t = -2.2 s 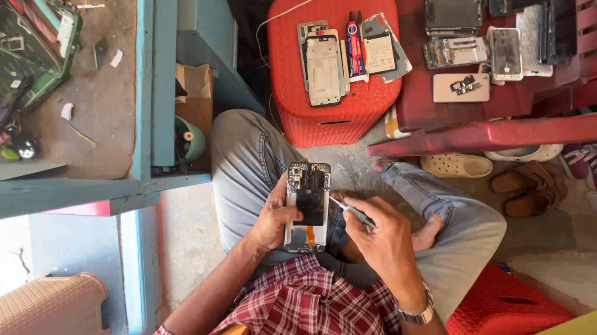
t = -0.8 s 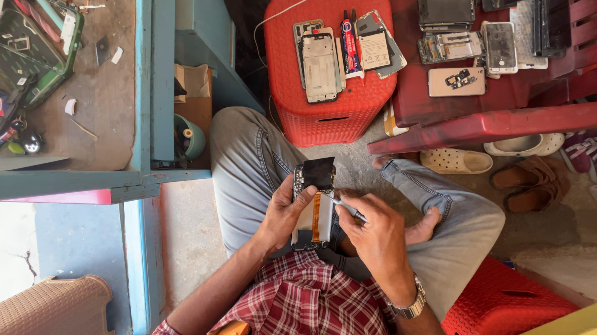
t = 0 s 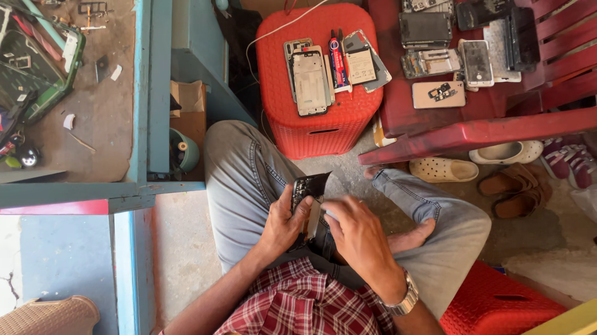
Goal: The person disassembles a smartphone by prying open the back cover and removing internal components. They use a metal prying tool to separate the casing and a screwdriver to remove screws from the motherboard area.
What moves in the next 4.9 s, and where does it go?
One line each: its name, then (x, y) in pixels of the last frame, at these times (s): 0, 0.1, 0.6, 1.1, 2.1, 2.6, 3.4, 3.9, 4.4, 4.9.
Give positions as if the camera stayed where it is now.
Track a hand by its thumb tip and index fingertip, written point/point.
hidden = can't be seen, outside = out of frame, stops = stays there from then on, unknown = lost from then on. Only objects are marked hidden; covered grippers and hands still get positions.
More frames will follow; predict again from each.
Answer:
opened smartphone with exposed motherboard: (306, 212) (307, 211) (306, 211) (306, 211) (309, 213) (306, 214) (306, 212) (308, 211) (301, 210) (292, 218)
small silver screwdriver: (328, 210) (330, 210) (332, 210) (332, 204) (329, 207) (319, 208) (322, 204) (323, 203) (359, 119) (356, 105)
left hand: (310, 199)/(305, 194) (310, 199)/(304, 194) (310, 197)/(304, 196) (310, 196)/(304, 194) (309, 193)/(311, 185) (310, 197)/(311, 191) (311, 195)/(310, 189) (312, 193)/(313, 185) (305, 193)/(306, 178) (289, 205)/(292, 179)
right hand: (327, 216)/(328, 203) (326, 213)/(330, 198) (327, 211)/(332, 196) (327, 206)/(332, 195) (322, 207)/(323, 193) (320, 213)/(322, 198) (320, 204)/(324, 192) (321, 203)/(325, 191) (350, 118)/(355, 116) (352, 105)/(354, 102)

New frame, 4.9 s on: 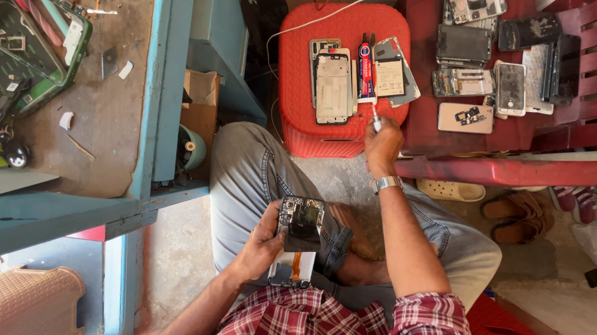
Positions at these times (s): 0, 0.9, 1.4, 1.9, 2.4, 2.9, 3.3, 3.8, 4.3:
opened smartphone with exposed motherboard: (297, 242) (315, 244) (315, 246) (313, 247) (317, 248) (309, 259) (309, 262) stops
small silver screwdriver: (377, 122) (368, 242) (365, 243) (361, 229) (364, 227) (353, 235) hidden hidden hidden
left hand: (295, 228)/(302, 200) (310, 237)/(311, 199) (311, 238)/(310, 199) (309, 240)/(307, 193) (311, 243)/(307, 193) (319, 240)/(313, 203) (323, 245)/(317, 207) (324, 248)/(318, 208) (323, 251)/(318, 208)
right hand: (373, 122)/(375, 119) (349, 232)/(356, 217) (347, 231)/(354, 217) (343, 234)/(343, 222) (345, 234)/(345, 220) (351, 240)/(351, 223) (349, 243)/(349, 227) (342, 247)/(345, 230) (340, 250)/(343, 233)

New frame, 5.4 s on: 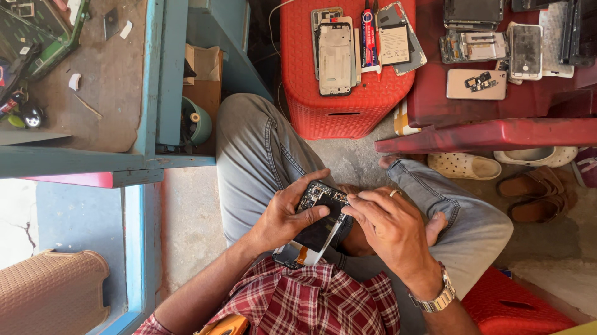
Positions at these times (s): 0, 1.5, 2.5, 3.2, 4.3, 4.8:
small silver screwdriver: (356, 207) (357, 220) (355, 221) (359, 221) (355, 222) (350, 218)
left hand: (326, 212)/(327, 172) (330, 199)/(323, 203) stops
right hand: (348, 212)/(352, 197) (341, 222)/(351, 211) (347, 223)/(350, 210) (345, 222)/(353, 213) (340, 223)/(350, 214) (341, 227)/(346, 215)

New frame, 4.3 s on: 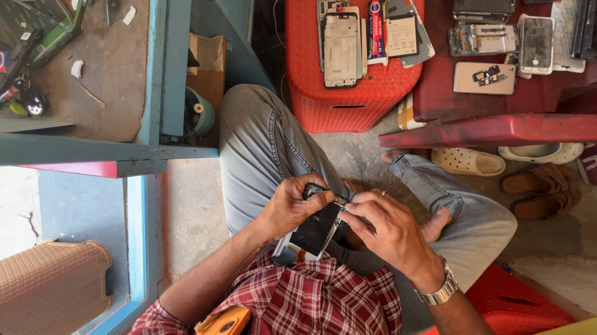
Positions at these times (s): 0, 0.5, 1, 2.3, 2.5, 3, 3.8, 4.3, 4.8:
right hand: (343, 218)/(353, 209) (344, 222)/(349, 210) (348, 224)/(360, 215) (343, 222)/(355, 211) (344, 225)/(353, 215) (345, 224)/(355, 214) (343, 221)/(348, 205) (340, 223)/(338, 204) (348, 220)/(353, 208)

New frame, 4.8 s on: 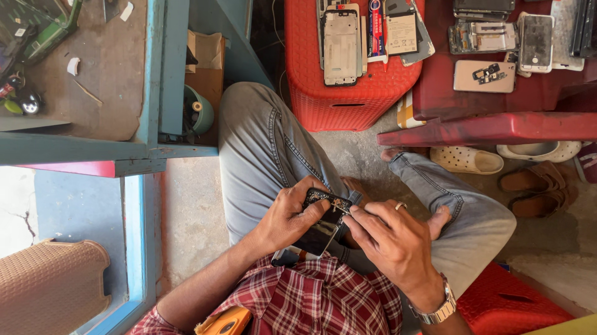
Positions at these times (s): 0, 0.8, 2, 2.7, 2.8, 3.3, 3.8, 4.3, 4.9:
small silver screwdriver: (354, 217) (355, 219) (332, 233) (362, 222) (362, 219) (352, 217) stops
right hand: (349, 220)/(355, 207) (351, 224)/(357, 210) (331, 218)/(338, 206) (346, 219)/(360, 211) (350, 220)/(358, 206) (345, 221)/(349, 204) stops

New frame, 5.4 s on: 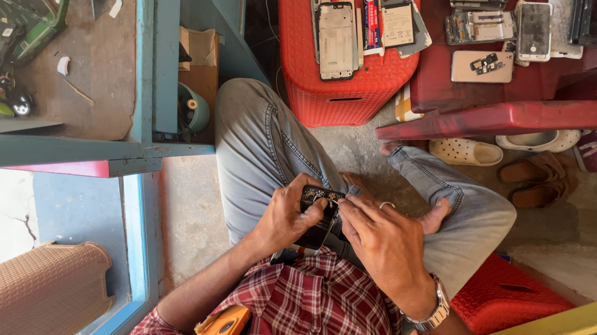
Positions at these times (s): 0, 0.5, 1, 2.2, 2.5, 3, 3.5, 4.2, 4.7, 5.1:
small silver screwdriver: (345, 208) (345, 209) (344, 209) (374, 210) (369, 215) (369, 217) (369, 217) (369, 215) (371, 213) (353, 229)
left hand: (323, 203)/(317, 195) (323, 203)/(318, 195) (323, 204)/(317, 195) (324, 192)/(326, 171) (324, 203)/(325, 171) (319, 208)/(324, 171) (319, 210)/(324, 171) (321, 219)/(331, 180) stops
right hand: (344, 218)/(344, 198) (342, 216)/(344, 200) (345, 225)/(345, 198) (361, 208)/(361, 195) (361, 214)/(366, 199) (359, 216)/(364, 201) (356, 217)/(359, 200) (356, 219)/(354, 204) (354, 214)/(356, 195) (341, 222)/(351, 202)

